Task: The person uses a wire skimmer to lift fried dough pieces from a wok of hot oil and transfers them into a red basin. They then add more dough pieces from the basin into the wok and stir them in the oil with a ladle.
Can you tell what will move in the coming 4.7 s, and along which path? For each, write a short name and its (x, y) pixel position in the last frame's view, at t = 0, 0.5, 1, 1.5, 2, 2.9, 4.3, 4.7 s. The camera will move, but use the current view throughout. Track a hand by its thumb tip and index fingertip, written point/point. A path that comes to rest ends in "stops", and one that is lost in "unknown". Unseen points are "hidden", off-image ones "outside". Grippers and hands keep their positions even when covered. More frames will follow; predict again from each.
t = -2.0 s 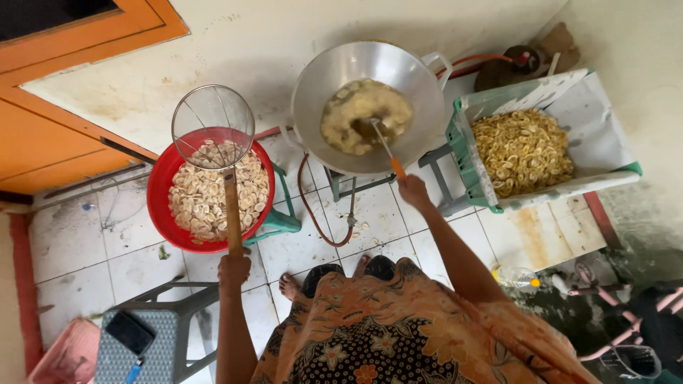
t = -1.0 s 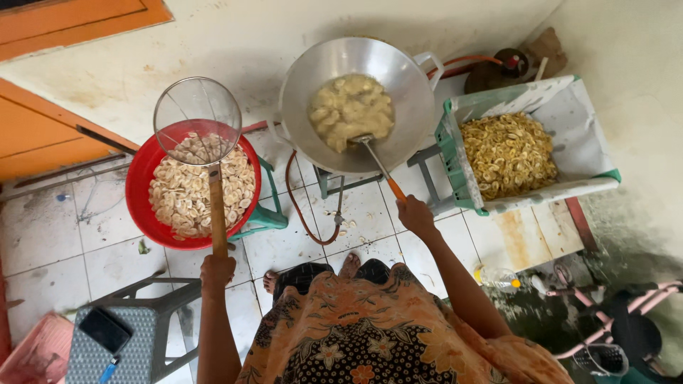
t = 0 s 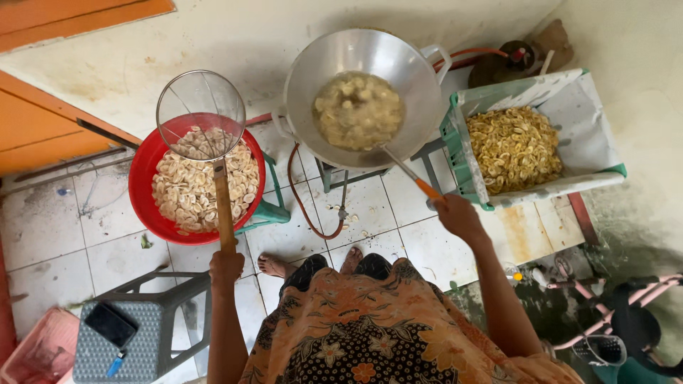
metal ladle with orange handle: (410, 174) (376, 148) (405, 140) (392, 167) (374, 126) (386, 154) (383, 155) (371, 122)
right hand: (431, 202)/(439, 205) (388, 176)/(392, 185) (429, 174)/(435, 182) (410, 201)/(418, 204) (394, 149)/(390, 161) (401, 190)/(409, 195) (398, 191)/(409, 196) (386, 150)/(390, 157)

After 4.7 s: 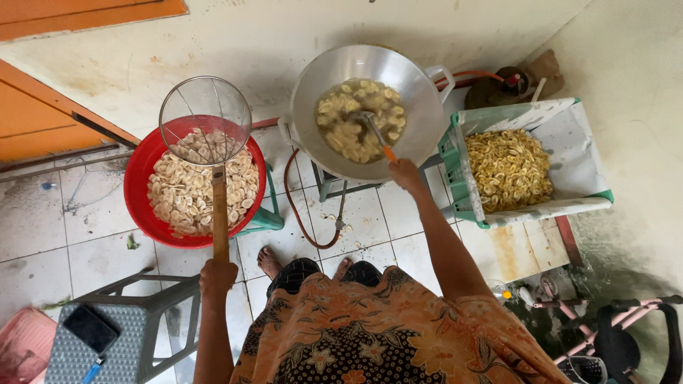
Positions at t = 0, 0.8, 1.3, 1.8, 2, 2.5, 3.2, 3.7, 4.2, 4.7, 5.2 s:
wire skimmer with wooden handle: (213, 155) (218, 155) (218, 146) (311, 125) (320, 132) (318, 127) (312, 125) (313, 131) (326, 117) (325, 100) (234, 104)
metal ladle with orange handle: (378, 135) (415, 191) (394, 177) (416, 139) (424, 140) (431, 153) (427, 155) (428, 156) (418, 162) (401, 165) (424, 197)
left hand: (224, 270)/(227, 274) (227, 268)/(226, 271) (238, 273)/(225, 274) (272, 267)/(260, 270) (283, 267)/(270, 272) (276, 265)/(266, 268) (282, 269)/(270, 269) (285, 269)/(271, 269) (241, 244)/(239, 251) (231, 238)/(231, 236) (254, 254)/(239, 262)
right hand: (391, 164)/(393, 171) (437, 225)/(441, 232) (416, 211)/(413, 222) (431, 192)/(420, 192) (447, 203)/(432, 198) (451, 214)/(438, 209) (445, 213)/(434, 210) (447, 214)/(435, 209) (437, 219)/(427, 214) (423, 219)/(430, 211) (453, 231)/(456, 236)

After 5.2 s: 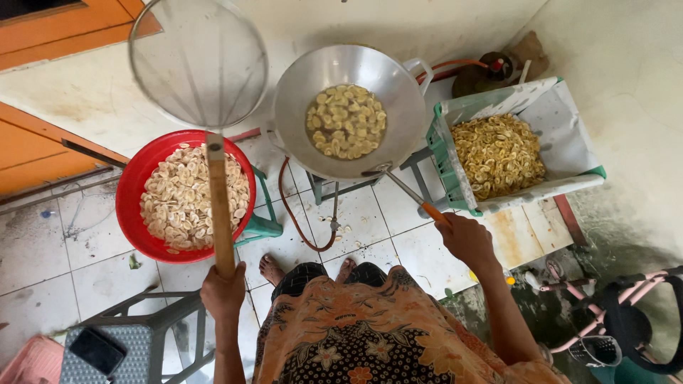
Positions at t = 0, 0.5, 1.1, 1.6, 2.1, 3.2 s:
wire skimmer with wooden handle: (210, 117) (180, 171) (191, 166) (193, 162) (189, 163) (197, 160)
metal ladle with orange handle: (408, 191) (372, 171) (369, 122) (402, 190) (363, 155) (391, 184)
left hand: (244, 264)/(230, 272) (227, 269)/(223, 287) (226, 261)/(220, 274) (219, 243)/(231, 264) (220, 246)/(204, 243) (237, 267)/(230, 246)
right hand: (439, 223)/(443, 227) (387, 204)/(394, 205) (391, 147)/(395, 163) (423, 222)/(433, 223) (377, 183)/(382, 187) (413, 217)/(421, 220)

